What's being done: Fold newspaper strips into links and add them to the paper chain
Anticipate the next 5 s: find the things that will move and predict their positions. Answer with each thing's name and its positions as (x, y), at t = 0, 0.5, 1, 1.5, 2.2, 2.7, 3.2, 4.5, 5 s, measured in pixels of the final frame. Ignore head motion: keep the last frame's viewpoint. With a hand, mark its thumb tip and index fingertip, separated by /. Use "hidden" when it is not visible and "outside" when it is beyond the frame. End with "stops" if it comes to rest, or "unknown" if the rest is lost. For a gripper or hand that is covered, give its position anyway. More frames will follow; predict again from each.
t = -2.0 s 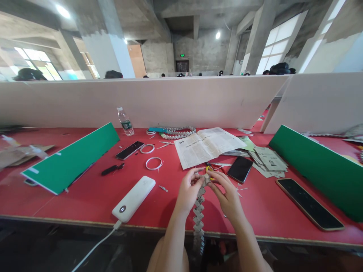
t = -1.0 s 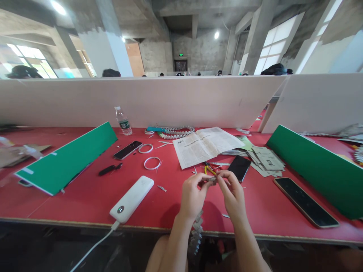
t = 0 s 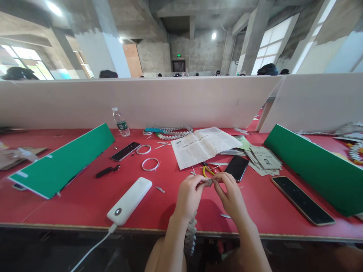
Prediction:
zigzag paper chain: (192, 228) (194, 213) (196, 213) (196, 214) (200, 213) (200, 213) (205, 214) (185, 209) (187, 207)
long newspaper strip: (219, 164) (219, 164) (219, 164) (219, 164) (219, 164) (219, 164) (219, 164) (218, 164) (225, 151)
left hand: (206, 183)/(212, 181) (201, 176)/(200, 175) (205, 176)/(200, 168) (209, 179)/(199, 166) (205, 174)/(203, 167) (200, 175)/(202, 177) (203, 179)/(206, 174) (184, 166)/(185, 172) (190, 166)/(190, 172)
right hand: (216, 181)/(212, 182) (208, 186)/(205, 173) (212, 183)/(209, 173) (214, 183)/(209, 177) (207, 177)/(205, 176) (203, 177)/(201, 185) (204, 176)/(196, 180) (223, 163)/(219, 164) (225, 155)/(225, 156)

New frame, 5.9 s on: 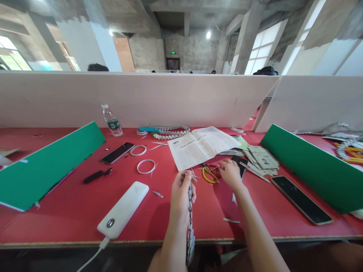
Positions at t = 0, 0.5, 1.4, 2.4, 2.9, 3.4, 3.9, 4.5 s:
zigzag paper chain: (191, 217) (190, 217) (189, 226) (192, 222) (193, 221) (198, 218) (203, 219) (206, 217)
folded newspaper link: hidden hidden (200, 183) (200, 176) (216, 168) (220, 168) (214, 177) (213, 172)
left hand: (192, 170)/(192, 175) (193, 171)/(193, 175) (191, 171)/(189, 175) (202, 177)/(199, 169) (187, 174)/(192, 176) (198, 174)/(198, 170) (196, 172)/(197, 163) (200, 174)/(197, 170)
right hand: (221, 166)/(217, 163) (202, 163)/(201, 158) (208, 175)/(205, 171) (204, 177)/(200, 173) (220, 171)/(218, 170) (220, 172)/(219, 166) (215, 176)/(216, 175) (213, 176)/(214, 168)

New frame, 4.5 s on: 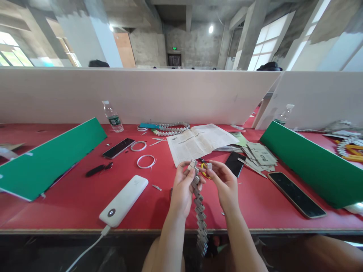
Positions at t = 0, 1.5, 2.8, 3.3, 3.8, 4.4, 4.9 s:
zigzag paper chain: (200, 207) (197, 208) (198, 210) (199, 211) (200, 211) (194, 217) (193, 217)
folded newspaper link: (209, 166) (203, 169) (200, 170) stops
left hand: (196, 167)/(193, 164) (198, 169)/(196, 165) (203, 169)/(200, 165) (199, 169)/(198, 166) (200, 169)/(200, 167) stops
right hand: (209, 170)/(210, 162) (205, 171)/(204, 169) (204, 172)/(199, 165) (207, 171)/(205, 170) (205, 170)/(209, 170) (206, 172)/(218, 162) (206, 172)/(216, 164)

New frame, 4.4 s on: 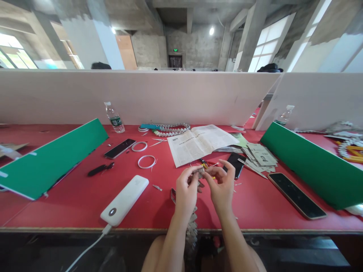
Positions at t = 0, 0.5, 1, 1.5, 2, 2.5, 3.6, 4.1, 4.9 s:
zigzag paper chain: (193, 216) (193, 216) (189, 214) (187, 214) (187, 216) (186, 217) (177, 205) (179, 206) (186, 219)
folded newspaper link: hidden hidden hidden hidden hidden hidden (183, 161) (186, 165) (197, 174)
left hand: (200, 172)/(203, 168) (201, 171)/(202, 166) (196, 170)/(194, 169) (198, 170)/(195, 172) (202, 173)/(198, 174) (201, 171)/(197, 172) (176, 165)/(178, 170) (181, 166)/(182, 171) (199, 171)/(196, 173)
right hand: (206, 172)/(218, 162) (206, 172)/(215, 165) (204, 179)/(197, 165) (204, 178)/(199, 168) (207, 176)/(203, 172) (205, 176)/(200, 173) (195, 168)/(192, 159) (191, 169)/(192, 166) (199, 177)/(200, 173)

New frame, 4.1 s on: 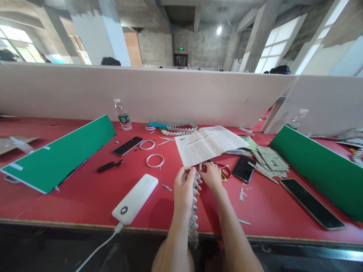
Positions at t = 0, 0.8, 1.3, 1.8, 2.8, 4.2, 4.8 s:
zigzag paper chain: (194, 208) (202, 222) (202, 221) (202, 214) (202, 214) (208, 219) (214, 211)
folded newspaper link: (201, 166) (236, 180) (239, 177) (237, 177) (228, 174) (206, 170) (242, 176)
left hand: (196, 167)/(195, 172) (214, 173)/(210, 175) (208, 170)/(204, 173) (211, 169)/(212, 175) (212, 170)/(210, 169) (189, 168)/(186, 160) (209, 169)/(204, 160)
right hand: (200, 170)/(201, 167) (213, 179)/(214, 175) (212, 179)/(210, 176) (216, 174)/(212, 168) (215, 174)/(213, 172) (201, 178)/(194, 175) (217, 176)/(214, 171)

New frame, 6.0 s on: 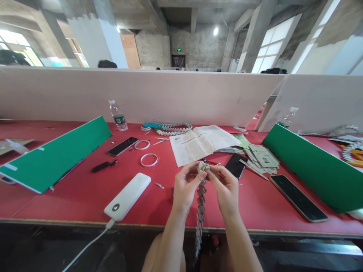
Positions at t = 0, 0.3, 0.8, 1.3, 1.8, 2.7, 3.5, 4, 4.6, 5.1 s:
zigzag paper chain: (201, 206) (203, 208) (198, 209) (197, 206) (197, 208) (198, 208) (199, 208) (199, 208) (196, 208) (193, 207)
folded newspaper link: (203, 167) (206, 168) (204, 172) (198, 168) (199, 170) (201, 170) (201, 171) (201, 171) (201, 173) (196, 170)
left hand: (206, 172)/(203, 163) (207, 173)/(206, 163) (205, 176)/(207, 166) (199, 172)/(197, 165) (200, 173)/(198, 167) (201, 174)/(200, 167) (203, 173)/(201, 168) (202, 173)/(201, 166) (202, 174)/(205, 167) (196, 172)/(197, 164)
right hand: (208, 172)/(207, 170) (210, 172)/(209, 169) (208, 174)/(204, 164) (203, 172)/(200, 169) (202, 173)/(206, 173) (204, 173)/(209, 175) (205, 173)/(210, 176) (205, 172)/(208, 174) (205, 172)/(211, 169) (202, 176)/(200, 171)

